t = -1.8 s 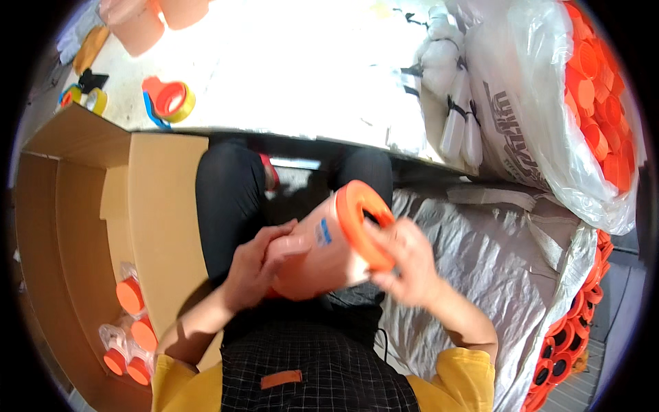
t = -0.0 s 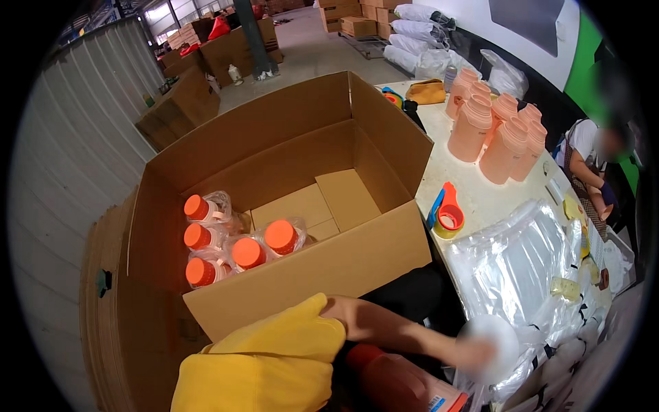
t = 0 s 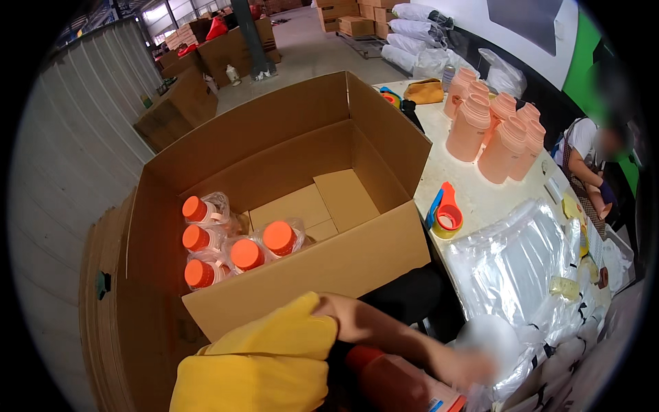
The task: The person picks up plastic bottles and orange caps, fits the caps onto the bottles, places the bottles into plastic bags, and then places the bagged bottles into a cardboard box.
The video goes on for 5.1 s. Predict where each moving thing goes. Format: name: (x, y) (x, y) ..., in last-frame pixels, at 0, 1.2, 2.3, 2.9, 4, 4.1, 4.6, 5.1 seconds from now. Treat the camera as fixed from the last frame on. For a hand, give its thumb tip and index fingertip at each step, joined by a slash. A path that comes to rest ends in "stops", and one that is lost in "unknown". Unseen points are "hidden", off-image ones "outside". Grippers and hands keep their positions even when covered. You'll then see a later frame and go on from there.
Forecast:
peach plastic bottle: (405, 387) (390, 264) (317, 228) stops
peach plastic bottle: (501, 150) (501, 150) (501, 150) (513, 154) (383, 374) (386, 385) (436, 358) (444, 357)
orange cup cap: (362, 358) (330, 319) (311, 224) stops
orange base ring: (455, 404) (437, 210) hidden hidden hidden hidden hidden hidden
clear plastic bag: hidden (398, 258) (329, 223) stops
left hand: (461, 395)/(468, 391) (332, 251)/(343, 235) (245, 90)/(237, 88) (516, 140)/(517, 116) (395, 328)/(395, 333) (398, 333)/(397, 340) (412, 306)/(422, 314) (421, 304)/(432, 311)
right hand: (485, 374)/(499, 368) (342, 353)/(362, 325) (414, 362)/(420, 349) (398, 328)/(402, 320) unknown

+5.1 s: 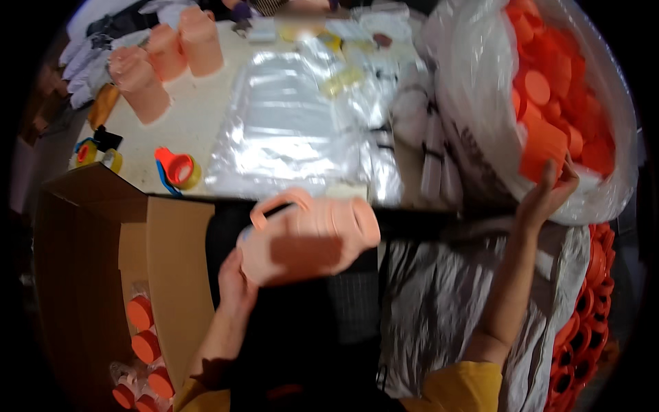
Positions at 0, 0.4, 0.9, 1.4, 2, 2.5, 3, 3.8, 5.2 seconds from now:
peach plastic bottle: (307, 241) (286, 239) (318, 298) (314, 288) (323, 296) (312, 303) (318, 302) (313, 297) (258, 268)
orange cup cap: (543, 151) (372, 237) (324, 284) (265, 336) (274, 332) (267, 336) (266, 327) (276, 292) hidden
orange base ring: hidden hidden hidden hidden (474, 238) (346, 279) (352, 274) (367, 285) (241, 220)
clear plastic bag: hidden hidden hidden hidden hidden hidden hidden (289, 148) (263, 248)
left hand: (237, 247)/(251, 236) (218, 260)/(225, 244) (319, 283)/(299, 264) (292, 298)/(293, 272) (285, 292)/(294, 277) (280, 297)/(289, 284) (302, 321)/(300, 293) (290, 152)/(288, 158) (238, 318)/(220, 296)
right hand: (546, 155)/(558, 148) (381, 232)/(368, 213) (411, 320)/(426, 293) (567, 305)/(569, 312) (466, 275)/(482, 241) (354, 328)/(347, 280) (350, 288)/(356, 263) (340, 261)/(339, 257) (276, 334)/(267, 306)

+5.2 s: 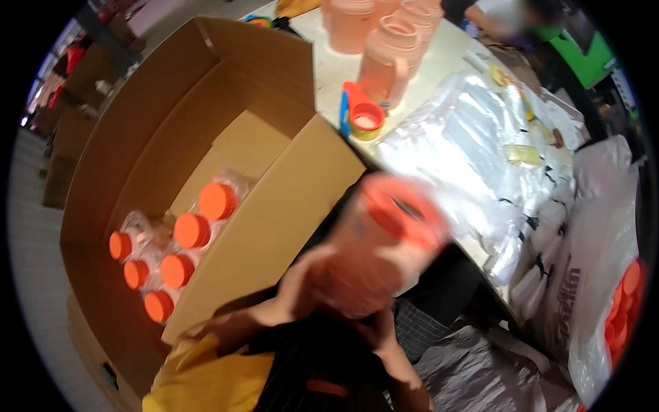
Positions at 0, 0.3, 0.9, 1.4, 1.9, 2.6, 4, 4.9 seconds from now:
peach plastic bottle: (373, 252) (221, 137) (264, 143) stops
peach plastic bottle: (389, 64) (389, 64) (409, 58) (461, 221) (443, 238) (409, 325) (410, 323) (415, 318)
orange cup cap: hidden (179, 164) (264, 136) stops
orange base ring: (405, 209) (247, 111) hidden hidden hidden hidden hidden hidden
clear plastic bag: (386, 239) (226, 134) (255, 154) stops
left hand: (333, 283)/(331, 252) (219, 131)/(213, 118) (233, 121)/(223, 113) (411, 184)/(422, 172) (400, 204)/(413, 202) (433, 305)/(447, 300) (392, 327)/(406, 307) (462, 343)/(468, 341)
right hand: (344, 317)/(356, 289) (330, 236)/(332, 193) (411, 52)/(421, 47) (613, 274)/(618, 268) unknown

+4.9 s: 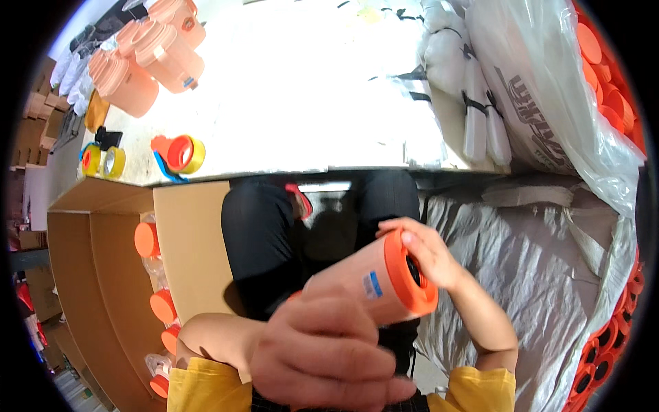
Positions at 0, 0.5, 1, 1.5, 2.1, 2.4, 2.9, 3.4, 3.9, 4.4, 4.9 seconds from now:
peach plastic bottle: (355, 285) (356, 275) (361, 278) (361, 278) (357, 287) (292, 276) (141, 343) (163, 358) stops
peach plastic bottle: (168, 57) (168, 57) (168, 57) (168, 57) (168, 57) (168, 57) (168, 57) (168, 57) (161, 61) (342, 276) (331, 283)
orange cup cap: (295, 298) (303, 293) (308, 315) (308, 315) (205, 351) (178, 357) (150, 362) (159, 363) stops
orange base ring: (412, 271) (413, 251) (414, 252) (414, 252) (394, 272) (281, 248) hidden hidden hidden hidden hidden
clear plastic bag: hidden (304, 95) (352, 135) (386, 174) (386, 238) (312, 243) (140, 338) (162, 354) stops
left hand: (369, 326)/(373, 322) (331, 123)/(324, 124) (368, 150)/(371, 166) (368, 158)/(374, 174) (332, 285)/(336, 248) (257, 304)/(236, 288) (163, 371)/(168, 365) (155, 357)/(139, 357) (180, 47)/(171, 57) (296, 269)/(278, 231) (299, 272)/(296, 263)
right hand: (402, 233)/(385, 225) (364, 203)/(357, 209) (382, 169)/(387, 167) (403, 177)/(402, 168) (418, 271)/(417, 264) (336, 305)/(328, 279) (254, 371)/(211, 346) (280, 272)/(262, 248) (328, 237)/(323, 222) (370, 243)/(347, 244) (573, 84)/(579, 69)

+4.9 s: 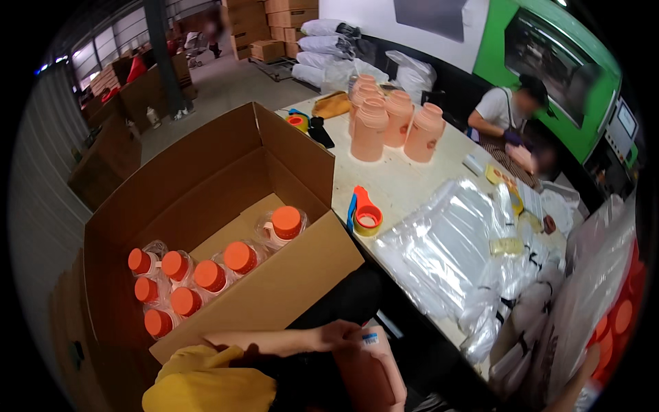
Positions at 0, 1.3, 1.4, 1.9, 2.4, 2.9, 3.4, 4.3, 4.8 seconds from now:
peach plastic bottle: (369, 371) (416, 292) (407, 294) (406, 312) (397, 334) (389, 358) (402, 374) (387, 367) (393, 381)
orange cup cap: hidden (537, 296) (525, 299) (508, 346) (455, 359) (343, 392) (338, 385) (330, 373) (336, 374)
orange base ring: hidden hidden hidden hidden hidden hidden hidden (424, 401) (460, 379)
left hand: (360, 348)/(359, 342) (378, 274)/(385, 272) (375, 275)/(382, 273) (368, 287)/(377, 287) (363, 305)/(374, 306) (420, 297)/(424, 310) (387, 367)/(405, 350) (373, 348)/(379, 341) (377, 362)/(388, 355)
right hand: (595, 348)/(607, 336) (481, 299)/(503, 286) (488, 298)/(505, 288) (505, 346)/(522, 342) (467, 371)/(476, 345) outside unknown

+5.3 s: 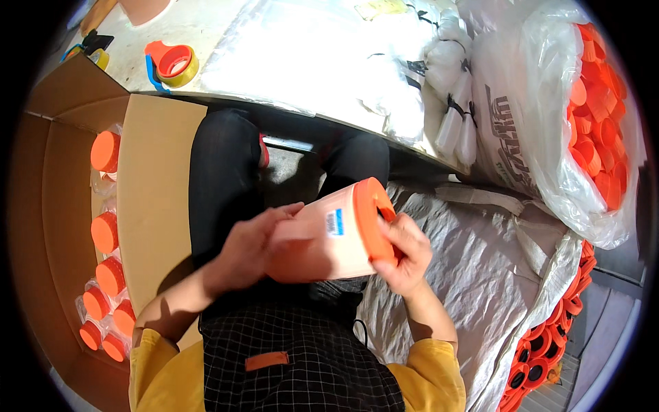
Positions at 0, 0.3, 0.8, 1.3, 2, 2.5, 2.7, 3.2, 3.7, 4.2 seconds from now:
peach plastic bottle: (321, 237) (321, 233) (326, 227) (318, 220) (318, 237) (318, 237) (318, 237) (294, 232) (236, 177) (94, 251)
orange cup cap: hidden hidden hidden (272, 216) (261, 239) (254, 257) (254, 257) (151, 253) (102, 248) (77, 244)
orange base ring: (377, 222) (374, 213) (386, 217) (387, 210) (387, 224) (387, 224) (387, 224) (332, 216) (196, 113) hidden
clear plastic bag: hidden hidden hidden (325, 59) (381, 102) (380, 142) (392, 177) (320, 181) (239, 145) (95, 253)
left hand: (298, 250)/(304, 222) (293, 243)/(294, 208) (314, 264)/(319, 222) (319, 64)/(316, 68) (365, 140)/(370, 140) (361, 153)/(364, 145) (361, 193)/(371, 168) (265, 238)/(238, 192) (207, 242)/(201, 226) (95, 266)/(103, 275)
right hand: (370, 253)/(376, 216) (363, 239)/(374, 205) (399, 216)/(388, 170) (372, 188)/(368, 172) (386, 142)/(382, 139) (429, 171)/(424, 167) (409, 207)/(406, 201) (351, 220)/(352, 205) (265, 261)/(264, 217) (234, 265)/(210, 231)

